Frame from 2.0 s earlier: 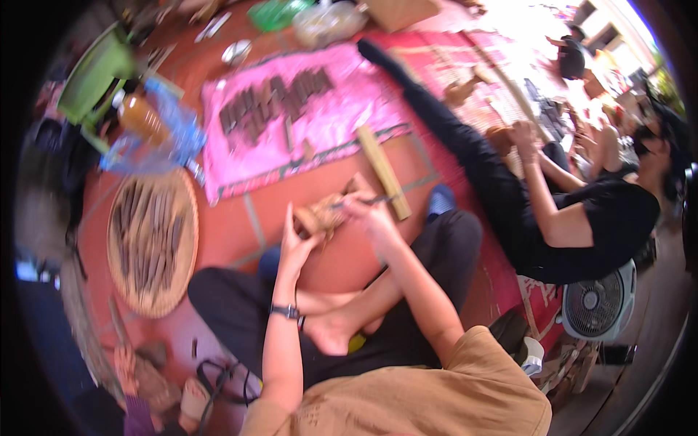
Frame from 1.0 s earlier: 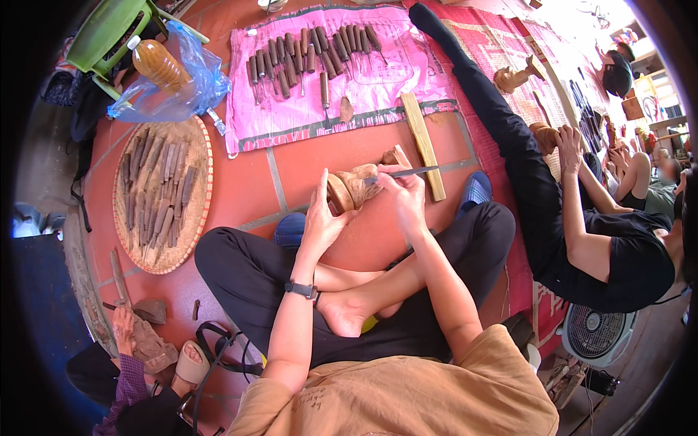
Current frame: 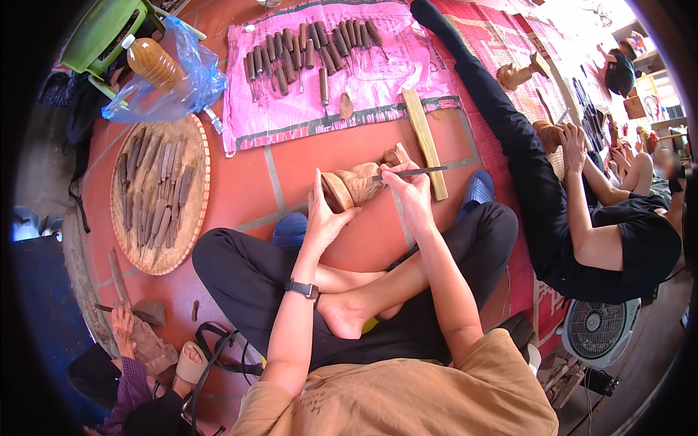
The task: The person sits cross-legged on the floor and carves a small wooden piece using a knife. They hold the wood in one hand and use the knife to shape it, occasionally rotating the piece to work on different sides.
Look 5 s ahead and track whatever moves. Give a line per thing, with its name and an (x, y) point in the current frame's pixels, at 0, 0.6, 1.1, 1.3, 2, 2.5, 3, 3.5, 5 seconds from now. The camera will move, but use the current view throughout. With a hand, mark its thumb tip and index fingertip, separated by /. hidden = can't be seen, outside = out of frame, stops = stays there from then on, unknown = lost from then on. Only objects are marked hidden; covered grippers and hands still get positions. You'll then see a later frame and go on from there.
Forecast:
carved wooden figurine: (363, 181) (362, 182) (367, 176) (364, 169) (354, 148) (365, 192) stops
flat metal carving knife: (410, 172) (406, 173) (387, 185) (393, 178) (393, 169) (384, 171) (379, 173) stops
left hand: (358, 210)/(313, 168) (353, 217)/(321, 166) (354, 214)/(326, 162) (352, 208)/(324, 155) (345, 187)/(321, 139) (364, 225)/(338, 184) (363, 211)/(331, 170) (358, 216)/(332, 176) (359, 215)/(333, 176)
right hand: (385, 173)/(388, 171) (384, 174)/(387, 172) (363, 189)/(365, 186) (370, 182)/(372, 178) (372, 168)/(372, 166) (363, 182)/(366, 182) (361, 181)/(365, 181) stops

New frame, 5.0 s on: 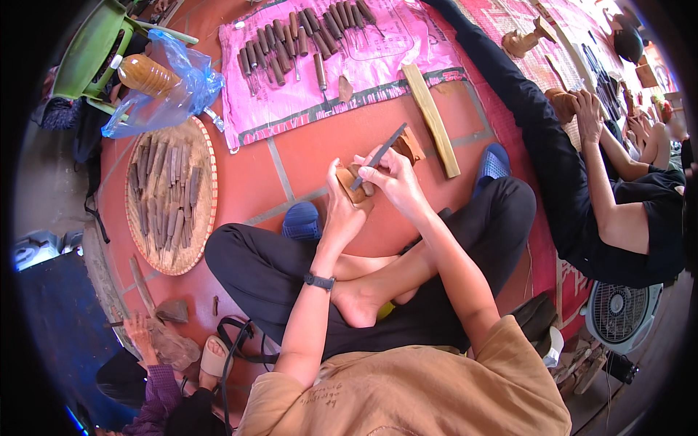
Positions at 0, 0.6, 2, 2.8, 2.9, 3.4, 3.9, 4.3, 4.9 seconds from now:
flat metal carving knife: (380, 155) (377, 145) (388, 161) (389, 167) (391, 163) (389, 162) (385, 155) (386, 152) (373, 150)

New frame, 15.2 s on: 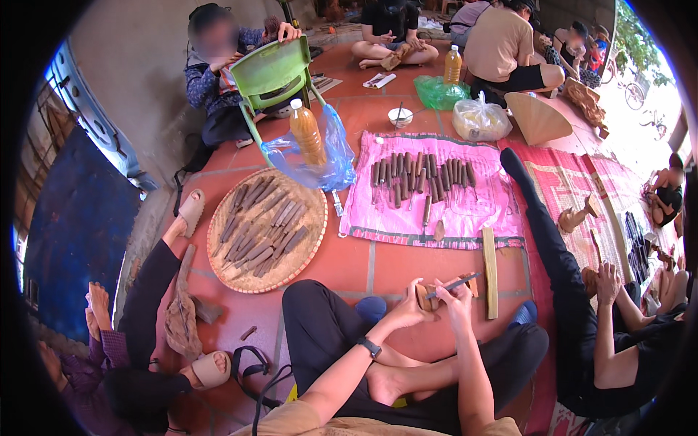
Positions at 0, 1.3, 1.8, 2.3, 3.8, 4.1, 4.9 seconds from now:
carved wooden figurine: (442, 293) (441, 294) (442, 293) (438, 293) (443, 293) (443, 293) (416, 307)
left hand: (438, 319)/(418, 278) (439, 315)/(417, 278) (439, 315)/(419, 278) (434, 314)/(418, 280) (439, 315)/(418, 278) (440, 313)/(419, 278) (421, 356)/(428, 309)

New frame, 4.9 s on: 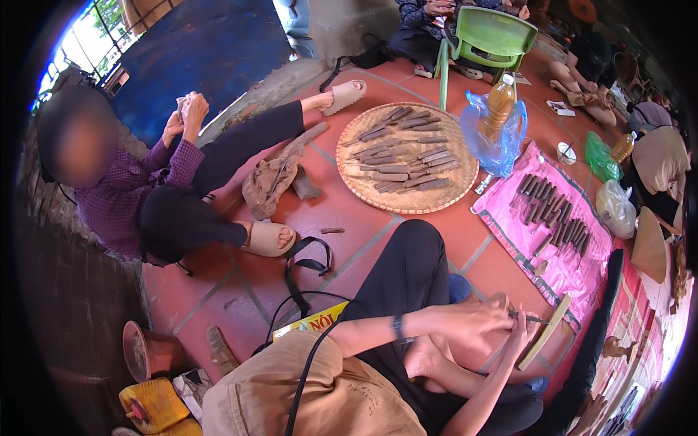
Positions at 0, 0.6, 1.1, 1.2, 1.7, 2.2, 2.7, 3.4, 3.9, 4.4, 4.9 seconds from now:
left hand: (477, 355)/(512, 322) (179, 292)/(171, 228) (446, 209)/(428, 179) (518, 274)/(524, 229) (494, 330)/(514, 286) (494, 331)/(513, 288) (503, 324)/(508, 286) stops
right hand: (524, 312)/(524, 316) (529, 307)/(529, 310) (527, 304)/(529, 306) (528, 306)/(530, 308) (532, 307)/(525, 311) (529, 300)/(522, 303) (526, 294)/(520, 298) (521, 285)/(517, 290) (518, 285)/(516, 290) (518, 286)/(517, 291) (519, 291)/(518, 296)

